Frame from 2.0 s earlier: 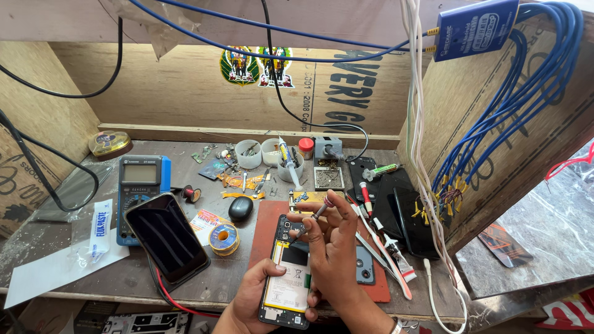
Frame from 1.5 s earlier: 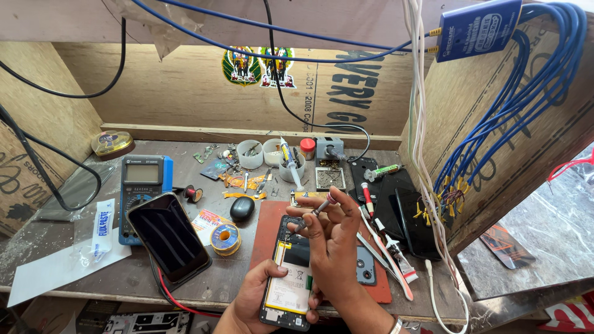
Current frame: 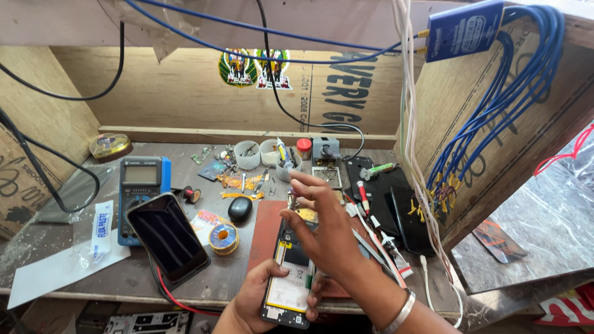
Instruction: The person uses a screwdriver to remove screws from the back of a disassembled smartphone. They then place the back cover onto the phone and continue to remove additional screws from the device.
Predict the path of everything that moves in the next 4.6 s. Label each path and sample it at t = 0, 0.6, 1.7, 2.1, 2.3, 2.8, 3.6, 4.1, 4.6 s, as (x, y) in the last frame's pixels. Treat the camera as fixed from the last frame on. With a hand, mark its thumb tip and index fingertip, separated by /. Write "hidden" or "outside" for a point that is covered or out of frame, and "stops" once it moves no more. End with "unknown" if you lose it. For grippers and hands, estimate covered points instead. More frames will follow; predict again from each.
opened smartphone with exposed battery: (291, 274) (291, 274) (273, 263) (274, 263) (274, 263) (274, 264) (292, 272) stops
silver precision screwdriver with pink cap: (290, 204) (292, 208) (315, 230) (315, 229) (310, 232) (312, 233) (332, 209) (318, 214) (315, 216)
left hand: (284, 268)/(318, 270) (284, 268)/(315, 273) (258, 265)/(304, 234) (260, 265)/(305, 237) (260, 265)/(305, 238) (260, 264)/(305, 237) (281, 274)/(329, 261) (284, 273)/(327, 260) (284, 273)/(324, 261)
right hand: (288, 213)/(299, 193) (287, 221)/(298, 192) (316, 244)/(309, 217) (308, 250)/(306, 217) (307, 251)/(300, 218) (307, 247)/(304, 224) (314, 220)/(336, 202) (306, 225)/(324, 212) (304, 226)/(325, 216)

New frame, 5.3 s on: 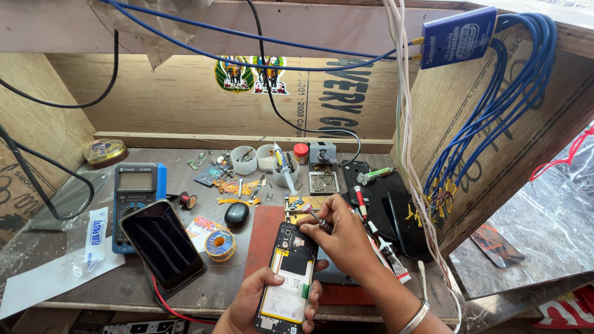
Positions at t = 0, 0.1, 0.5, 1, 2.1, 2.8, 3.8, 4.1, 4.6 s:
silver precision screwdriver with pink cap: (320, 221) (321, 222) (325, 232) (316, 244) (325, 225) (334, 209) stops
left hand: (279, 277)/(326, 266) (278, 277)/(325, 264) (275, 272)/(315, 261) (277, 273)/(312, 265) (279, 275)/(322, 260) stops
right hand: (307, 225)/(322, 217) (307, 224)/(322, 216) (315, 245)/(321, 224) (310, 256)/(319, 231) (315, 229)/(333, 220) (333, 217)/(331, 198) (335, 212)/(355, 179) stops

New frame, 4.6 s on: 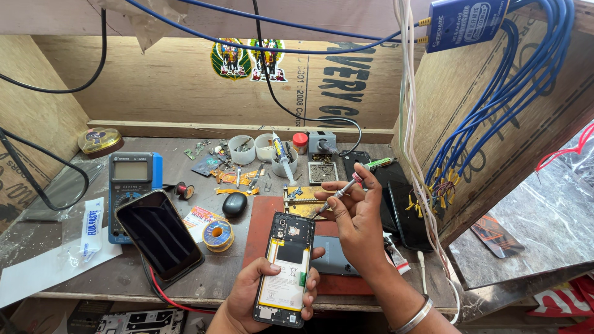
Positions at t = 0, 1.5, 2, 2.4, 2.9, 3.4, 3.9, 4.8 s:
silver precision screwdriver with pink cap: (337, 196) (334, 197) (341, 198) (343, 199) (349, 199) (336, 211) (335, 214) (339, 211)
right hand: (333, 199)/(354, 167) (327, 204)/(354, 167) (335, 204)/(363, 168) (338, 205)/(368, 170) (342, 206)/(372, 170) (329, 221)/(345, 183) (329, 226)/(343, 187) (333, 221)/(350, 181)

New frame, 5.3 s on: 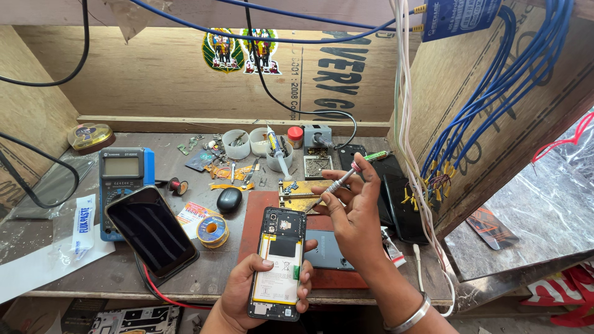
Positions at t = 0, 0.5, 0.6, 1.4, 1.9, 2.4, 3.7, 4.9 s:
silver precision screwdriver with pink cap: (332, 188) (328, 188) (328, 188) (326, 189) (325, 190) (325, 190) (326, 190) (325, 199)
right hand: (328, 196)/(354, 157) (323, 196)/(346, 157) (322, 196)/(345, 158) (321, 198)/(342, 158) (320, 199)/(340, 160) (320, 199)/(340, 160) (320, 200)/(339, 161) (318, 200)/(327, 181)

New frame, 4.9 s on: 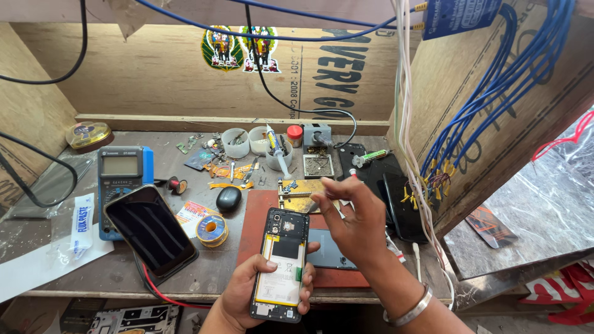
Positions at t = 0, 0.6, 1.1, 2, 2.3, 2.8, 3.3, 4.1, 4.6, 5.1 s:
silver precision screwdriver with pink cap: (325, 198) (322, 191) (339, 193) (336, 226) (332, 228) (339, 221) (316, 192) (310, 193) (310, 194) (295, 196)
left hand: (272, 263)/(318, 247) (272, 265)/(319, 246) (273, 266)/(318, 248) (262, 258)/(308, 236) (263, 259)/(308, 237) (265, 260)/(310, 237) (270, 262)/(316, 243) (272, 261)/(317, 245) stops
right hand: (317, 198)/(326, 180) (322, 192)/(335, 179) (322, 192)/(334, 179) (332, 237)/(352, 200) (330, 239)/(346, 203) (337, 229)/(358, 195) (312, 202)/(341, 168) (305, 203)/(327, 169) (305, 205)/(327, 171) (298, 203)/(301, 181)

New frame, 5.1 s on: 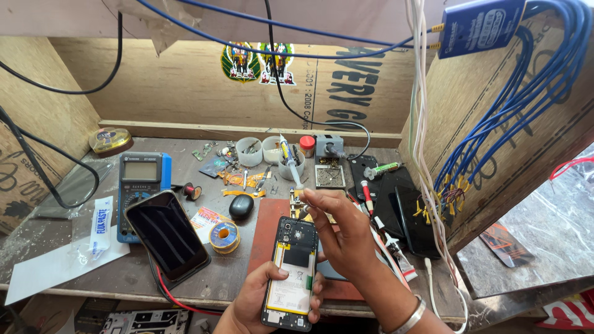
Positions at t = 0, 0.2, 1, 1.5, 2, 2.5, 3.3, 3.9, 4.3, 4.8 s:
silver precision screwdriver with pink cap: (306, 206) (310, 199) (307, 205) (357, 213) (341, 241) (349, 238) (313, 206) stops
right hand: (310, 213)/(313, 191) (313, 204)/(319, 186) (308, 202)/(316, 180) (346, 226)/(378, 190) (339, 254)/(356, 218) (345, 250)/(369, 214) (308, 216)/(339, 184) (309, 217)/(338, 185) stops

